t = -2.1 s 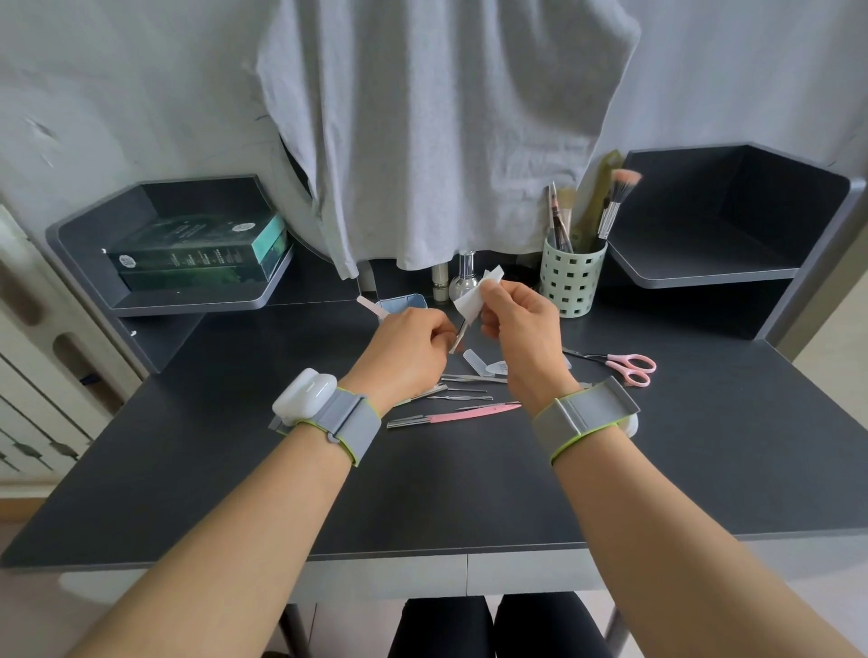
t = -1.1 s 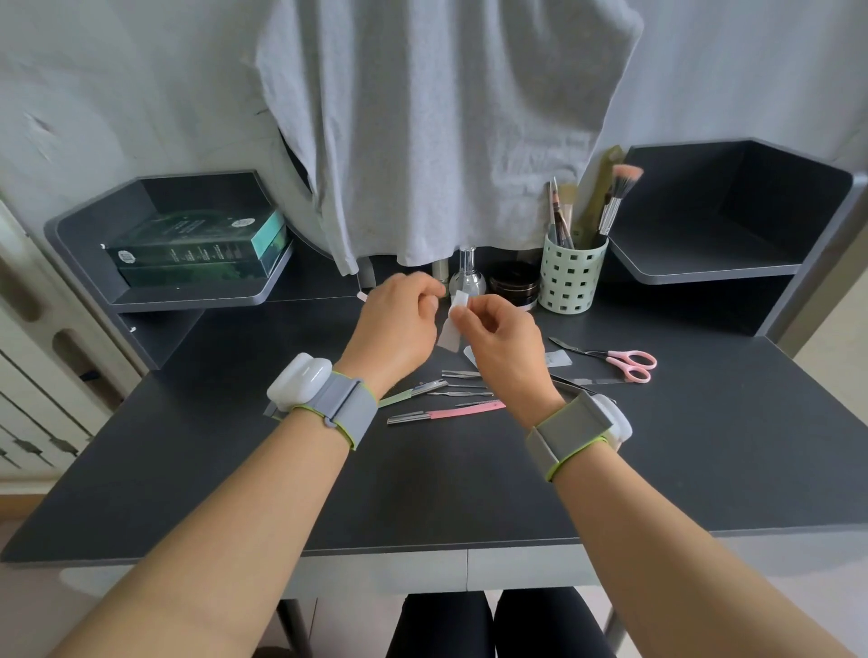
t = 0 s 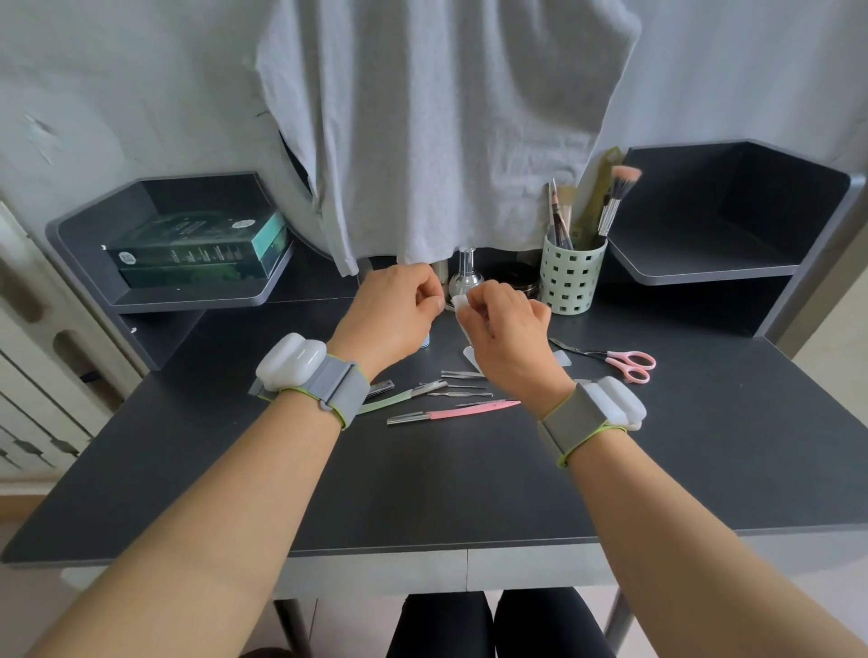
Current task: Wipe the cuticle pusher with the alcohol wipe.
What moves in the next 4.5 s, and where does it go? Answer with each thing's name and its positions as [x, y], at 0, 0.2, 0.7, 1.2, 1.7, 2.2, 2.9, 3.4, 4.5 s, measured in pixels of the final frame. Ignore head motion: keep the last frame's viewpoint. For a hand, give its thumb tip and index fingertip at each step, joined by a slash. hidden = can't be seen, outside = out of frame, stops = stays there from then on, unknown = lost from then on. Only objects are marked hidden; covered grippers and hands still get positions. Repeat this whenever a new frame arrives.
white alcohol wipe: [461, 309] [455, 305] [482, 308] [478, 305] [458, 295] [463, 297] [490, 286] [468, 303] [467, 293]
small silver metal manicure tool: [449, 307] [444, 306] [449, 298] [459, 273] [459, 283] [444, 300] [457, 298] [456, 278] [446, 294]
left hand: [436, 296]/[440, 304] [439, 301]/[440, 310] [418, 287]/[424, 295] [424, 277]/[434, 284] [429, 295]/[438, 299] [435, 301]/[441, 305] [435, 302]/[442, 309] [428, 294]/[437, 301] [425, 301]/[435, 311]
right hand: [462, 299]/[469, 315] [459, 301]/[462, 313] [486, 294]/[484, 306] [481, 302]/[471, 299] [465, 290]/[460, 293] [474, 290]/[474, 297] [493, 287]/[492, 297] [476, 297]/[473, 309] [472, 288]/[468, 297]

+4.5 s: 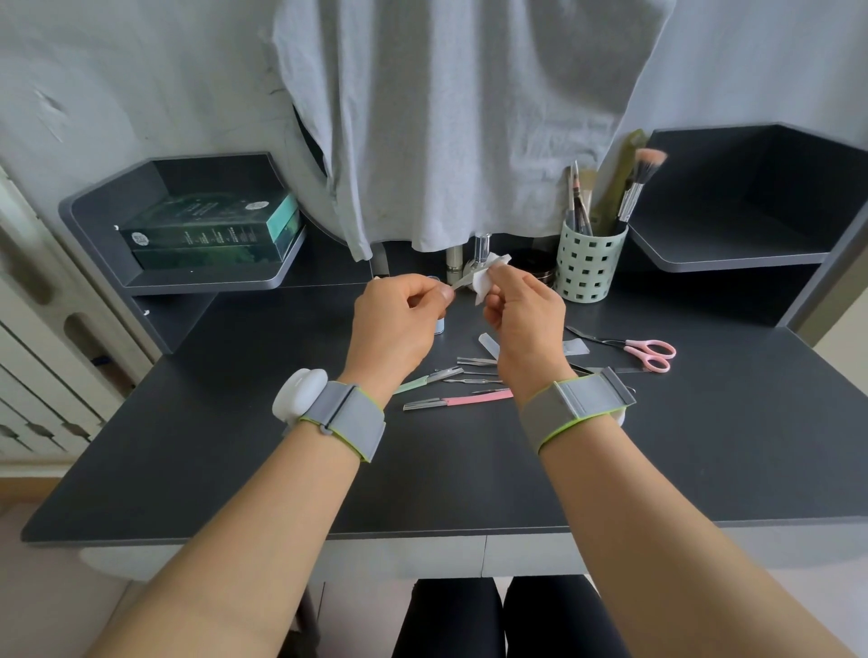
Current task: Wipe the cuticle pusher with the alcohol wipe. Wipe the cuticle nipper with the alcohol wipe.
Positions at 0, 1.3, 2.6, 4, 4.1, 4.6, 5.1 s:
white alcohol wipe: [486, 278] [476, 274] [456, 267] [455, 288] [453, 290] [455, 296] [463, 299]
small silver metal manicure tool: [465, 278] [442, 268] hidden hidden hidden hidden hidden
green eyebrow razor: [425, 380] [425, 380] [425, 380] [425, 380] [407, 391] [408, 396] [408, 364]
left hand: [443, 285]/[454, 296] [403, 278]/[417, 272] [403, 269]/[416, 270] [406, 372]/[406, 380] [406, 379]/[404, 383] [400, 378]/[402, 390] [412, 357]/[409, 362]
right hand: [490, 273]/[487, 281] [486, 264]/[477, 275] [468, 255]/[459, 262] [466, 279]/[456, 290] [465, 281]/[454, 293] [467, 285]/[458, 295] [477, 288]/[467, 296]

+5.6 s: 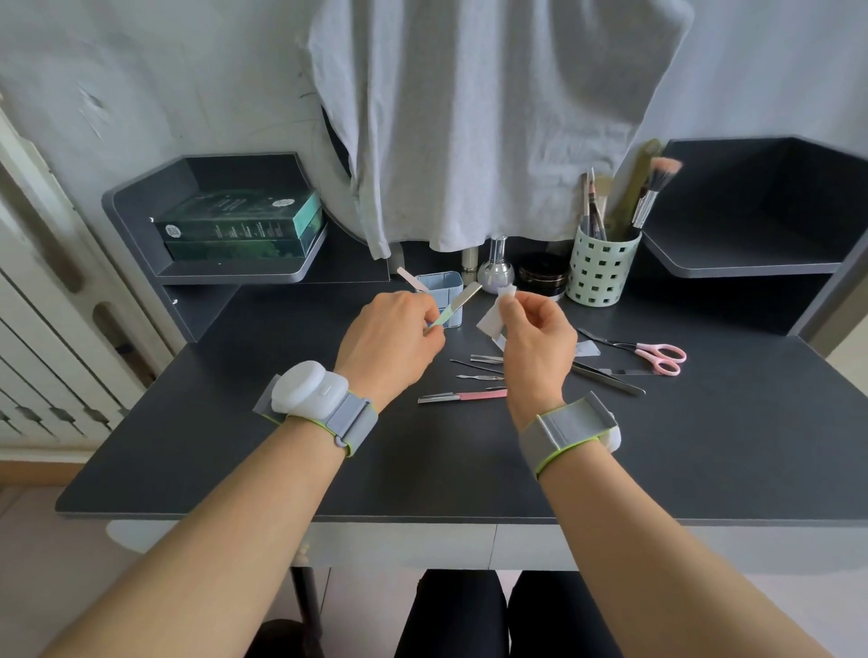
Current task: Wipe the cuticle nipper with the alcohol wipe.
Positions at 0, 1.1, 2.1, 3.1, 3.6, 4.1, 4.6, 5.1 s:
white alcohol wipe: [495, 316] [469, 316] [505, 304] [463, 289] [483, 281] [497, 282] [523, 294] [554, 313]
green eyebrow razor: [452, 308] [457, 311] [470, 306] [462, 307] [472, 307] [478, 308] [495, 302] [546, 289]
left hand: [437, 319]/[435, 323] [443, 306]/[433, 319] [450, 314]/[445, 316] [440, 306]/[451, 321] [442, 308]/[455, 327] [447, 318]/[458, 329] [461, 312]/[467, 325] [495, 301]/[500, 313]
right hand: [510, 290]/[509, 296] [477, 309]/[471, 300] [521, 290]/[514, 290] [477, 294]/[470, 289] [497, 285]/[490, 281] [513, 281]/[504, 277] [540, 286]/[531, 282] [575, 304]/[560, 302]

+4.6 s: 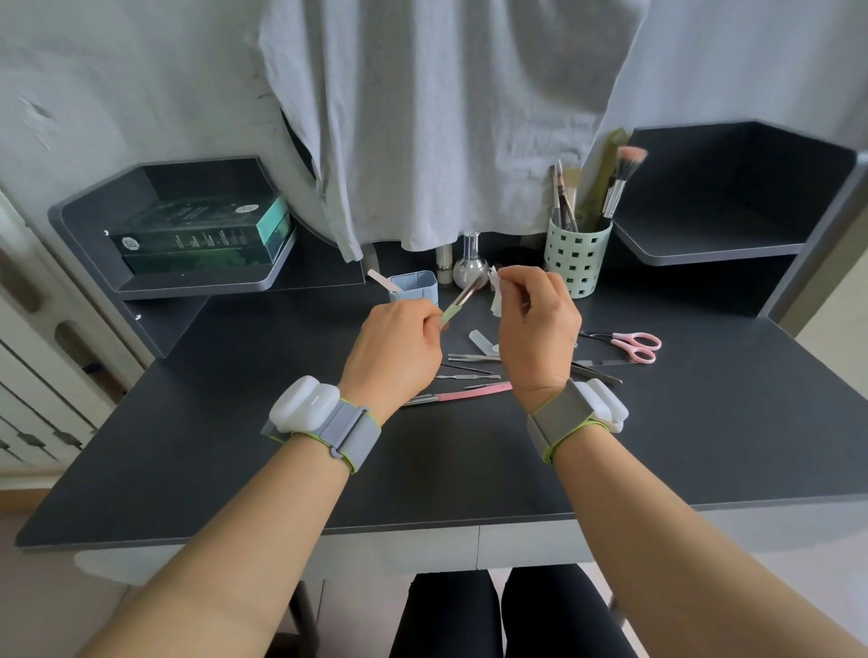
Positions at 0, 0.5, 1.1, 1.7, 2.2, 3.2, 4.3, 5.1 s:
white alcohol wipe: [495, 290] [537, 309] [508, 297] [498, 319] hidden hidden [497, 319] [497, 319]
green eyebrow razor: [458, 303] [495, 286] [474, 276] [470, 289] [463, 289] [447, 290] [451, 304] [457, 306]
translucent razor cap: [481, 341] [481, 341] [481, 341] [481, 341] [481, 341] [483, 331] [487, 279] [481, 276]
left hand: [432, 313]/[440, 325] [466, 299]/[473, 312] [453, 292]/[457, 303] [455, 301]/[454, 307] [448, 301]/[448, 309] [431, 309]/[430, 315] [437, 323]/[431, 322] [442, 324]/[439, 325]
right hand: [511, 282]/[502, 278] [547, 298]/[533, 297] [520, 293]/[505, 294] [513, 311]/[499, 305] [466, 332]/[483, 332] [470, 307]/[485, 328] [495, 257]/[496, 270] [492, 252]/[493, 262]

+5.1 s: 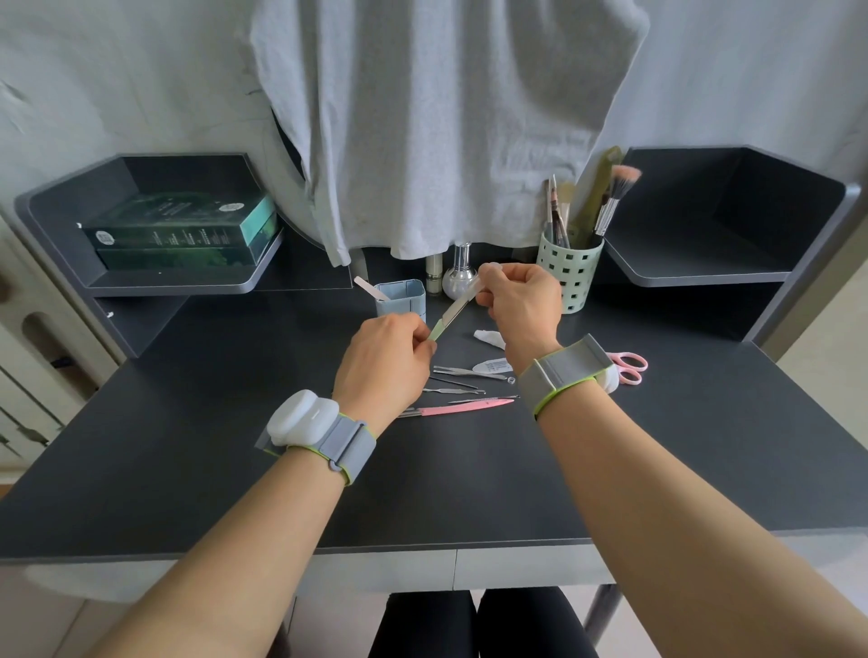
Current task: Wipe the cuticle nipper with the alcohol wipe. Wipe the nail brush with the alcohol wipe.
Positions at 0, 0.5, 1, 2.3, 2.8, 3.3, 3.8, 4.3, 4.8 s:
green eyebrow razor: [446, 319] [449, 315] [447, 317] [441, 312] [438, 290] [426, 283] [407, 258] [377, 232] [380, 254]
translucent razor cap: [472, 289] [462, 297] [457, 303] [475, 289] [479, 282] [462, 288] [446, 281] [401, 267] [395, 285]
left hand: [430, 337]/[427, 337] [436, 331]/[433, 333] [434, 330]/[434, 332] [425, 325]/[413, 323] [424, 307]/[413, 309] [412, 277]/[412, 281] [390, 243]/[392, 262] [366, 208]/[364, 232] [377, 239]/[370, 266]
right hand: [484, 265]/[485, 274] [471, 273]/[473, 284] [465, 281]/[470, 291] [491, 270]/[484, 282] [494, 282]/[495, 290] [472, 286]/[469, 294] [463, 286]/[455, 295] [443, 272]/[440, 278] [446, 274]/[444, 280]

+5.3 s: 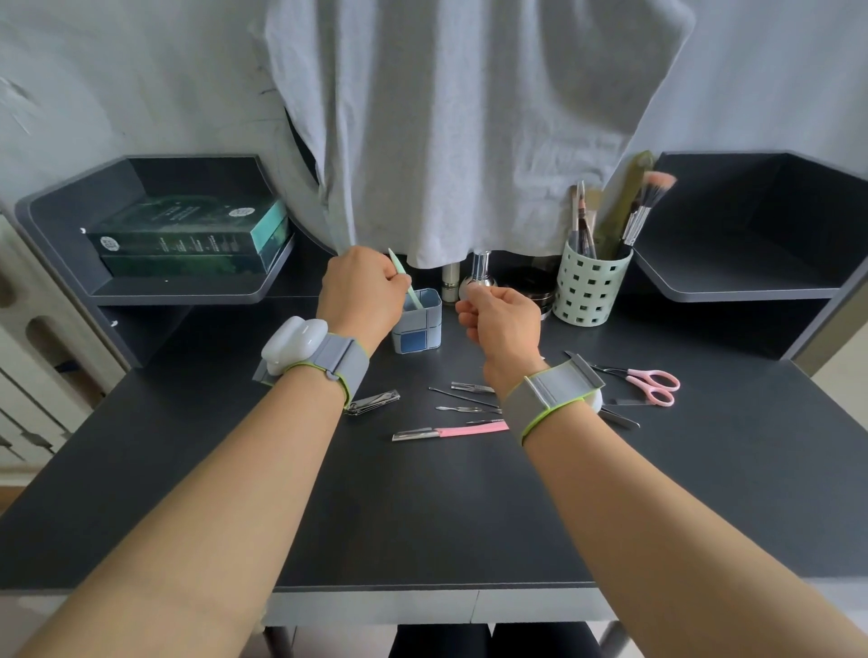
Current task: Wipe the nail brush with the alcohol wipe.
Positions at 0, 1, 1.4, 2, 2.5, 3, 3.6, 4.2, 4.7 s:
white alcohol wipe: [510, 353] [510, 353] [510, 353] [505, 351] [503, 336] [506, 336] [505, 335] [513, 318] [511, 285]
bright pink eyebrow razor: [453, 430] [453, 430] [453, 430] [453, 430] [453, 430] [453, 430] [506, 428] [493, 349] [460, 304]
left hand: [403, 271]/[396, 295] [436, 250]/[436, 255] [475, 280]/[475, 291] [483, 330]/[479, 341] [483, 358]/[481, 368] [489, 411]/[495, 417] [491, 423]/[485, 429] [473, 348]/[475, 360] [454, 309]/[457, 319]
right hand: [470, 291]/[468, 296] [506, 288]/[503, 292] [520, 310]/[523, 312] [517, 347]/[515, 342] [524, 327]/[516, 331] [525, 328]/[515, 329] [524, 326]/[516, 328] [523, 305]/[515, 305] [523, 273]/[519, 278]

